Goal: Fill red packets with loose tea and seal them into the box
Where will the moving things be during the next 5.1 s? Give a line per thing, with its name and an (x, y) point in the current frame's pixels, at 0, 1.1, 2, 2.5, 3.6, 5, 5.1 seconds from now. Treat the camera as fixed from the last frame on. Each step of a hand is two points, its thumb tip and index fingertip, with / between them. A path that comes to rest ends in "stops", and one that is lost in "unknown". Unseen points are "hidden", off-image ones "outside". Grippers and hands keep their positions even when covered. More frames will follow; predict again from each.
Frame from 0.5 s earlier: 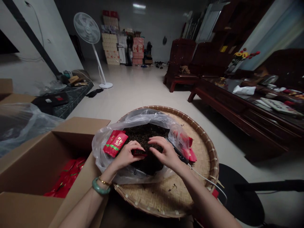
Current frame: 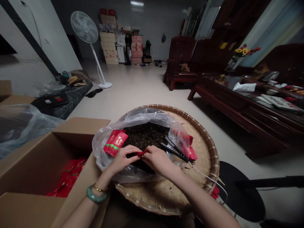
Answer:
red tea packet: (141, 155) (145, 154) (143, 155) (145, 153) (144, 149) (144, 154) (143, 156)
left hand: (140, 157)/(142, 152) (150, 156)/(148, 145) (139, 157)/(141, 160) (139, 152)/(142, 154) (143, 149)/(147, 145) (141, 151)/(144, 153) (142, 151)/(146, 151)
right hand: (143, 159)/(144, 158) (148, 147)/(149, 148) (148, 140)/(145, 138) (138, 143)/(135, 140) (152, 136)/(151, 133) (145, 156)/(147, 154) (145, 156)/(147, 155)

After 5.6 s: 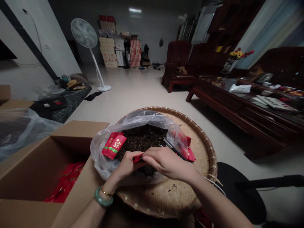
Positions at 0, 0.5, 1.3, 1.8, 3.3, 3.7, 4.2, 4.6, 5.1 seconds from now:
red tea packet: (138, 159) (139, 167) (144, 154) (142, 156) (140, 163) (140, 164) (148, 167) (150, 165) (148, 162)
left hand: (147, 162)/(145, 162) (144, 168)/(146, 167) (149, 161)/(146, 161) (149, 161)/(148, 157) (139, 158)/(141, 158) (144, 153)/(144, 153) (149, 153)/(147, 149) (151, 153)/(150, 153) (157, 160)/(155, 157)
right hand: (144, 160)/(143, 164) (150, 168)/(147, 169) (145, 151)/(145, 156) (145, 150)/(148, 157) (140, 160)/(142, 160) (144, 159)/(145, 160) (149, 155)/(149, 152) (150, 152)/(154, 156) (149, 152)/(149, 150)

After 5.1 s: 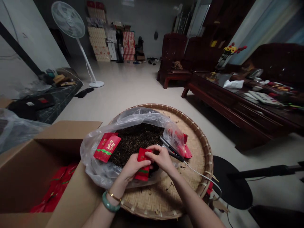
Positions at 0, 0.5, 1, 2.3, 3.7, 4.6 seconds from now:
red tea packet: (144, 164) (142, 163) (143, 162) (144, 163) (157, 148) hidden
red tea packet: (108, 148) (108, 148) (108, 148) (108, 148) (108, 148) (124, 149)
black handheld heat sealer: (172, 150) (167, 144) (168, 152) (159, 152) hidden (175, 157)
left hand: (153, 162)/(151, 158) (152, 160)/(150, 158) (152, 161)/(150, 156) (154, 164)/(152, 160) (131, 144)/(136, 140) (124, 148)/(121, 147)
right hand: (145, 153)/(145, 151) (158, 144)/(158, 138) (161, 152)/(158, 142) (150, 152)/(147, 147) (161, 145)/(162, 147) (138, 149)/(136, 136)

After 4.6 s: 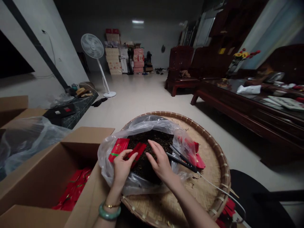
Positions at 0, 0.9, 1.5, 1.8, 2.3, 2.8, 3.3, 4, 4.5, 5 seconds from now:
red tea packet: (136, 153) (146, 161) (146, 157) (148, 156) (149, 160) (144, 158) (139, 154) (140, 154) (143, 155) (144, 156)
left hand: (135, 152)/(133, 151) (148, 159)/(145, 152) (144, 159)/(144, 153) (140, 156)/(141, 150) (143, 160)/(143, 150) (144, 161)/(144, 150) (140, 158)/(136, 150) (142, 158)/(138, 149) (145, 159)/(141, 150) (146, 159)/(142, 150)
right hand: (149, 153)/(147, 141) (153, 154)/(150, 149) (157, 154)/(153, 155) (155, 158)/(151, 156) (154, 156)/(145, 161) (161, 142)/(153, 151) (149, 164)/(145, 155) (158, 148)/(155, 141) (162, 142)/(160, 139) (161, 141)/(158, 139)

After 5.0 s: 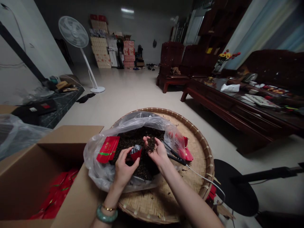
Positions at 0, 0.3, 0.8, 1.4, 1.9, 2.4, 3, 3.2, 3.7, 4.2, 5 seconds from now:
handful of loose tea: (151, 144) (151, 144) (154, 140) (146, 141) (144, 145) hidden hidden hidden hidden hidden hidden
left hand: (137, 156)/(134, 148) (137, 156)/(134, 148) (141, 157)/(137, 146) (142, 157)/(138, 144) (142, 156)/(139, 144) (142, 156)/(139, 146) (140, 156)/(137, 145) (141, 157)/(137, 145) (141, 157)/(137, 146) (138, 156)/(134, 146) (135, 156)/(130, 146)
right hand: (153, 138)/(150, 136) (152, 136)/(151, 136) (159, 133)/(155, 131) (153, 137)/(149, 132) (149, 147)/(145, 139) (150, 136)/(140, 136) (145, 149)/(142, 143) (144, 147)/(139, 142) (144, 146)/(137, 147) (143, 152)/(141, 149) (140, 151)/(138, 149)

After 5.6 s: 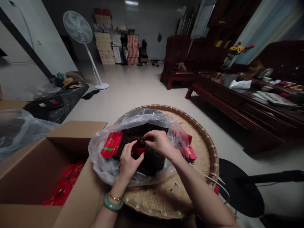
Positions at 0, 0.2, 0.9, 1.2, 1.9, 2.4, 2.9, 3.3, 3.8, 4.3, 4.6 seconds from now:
red tea packet: (139, 150) (139, 150) (140, 153) (140, 150) (144, 150) (142, 157) (144, 154) stops
left hand: (141, 151)/(138, 141) (141, 152)/(137, 142) (144, 154)/(136, 143) (143, 155)/(139, 144) (145, 155)/(144, 142) (137, 156)/(140, 156) (139, 153)/(143, 151) (139, 153)/(144, 151) (141, 152)/(146, 152) stops
right hand: (147, 141)/(143, 139) (144, 143)/(142, 141) (142, 157)/(142, 151) (144, 150)/(143, 152) (147, 150)/(148, 153) (145, 155)/(146, 155) (141, 140)/(138, 139) (142, 139)/(140, 139) (151, 136)/(154, 135) (150, 148)/(147, 146) (150, 151)/(145, 148)

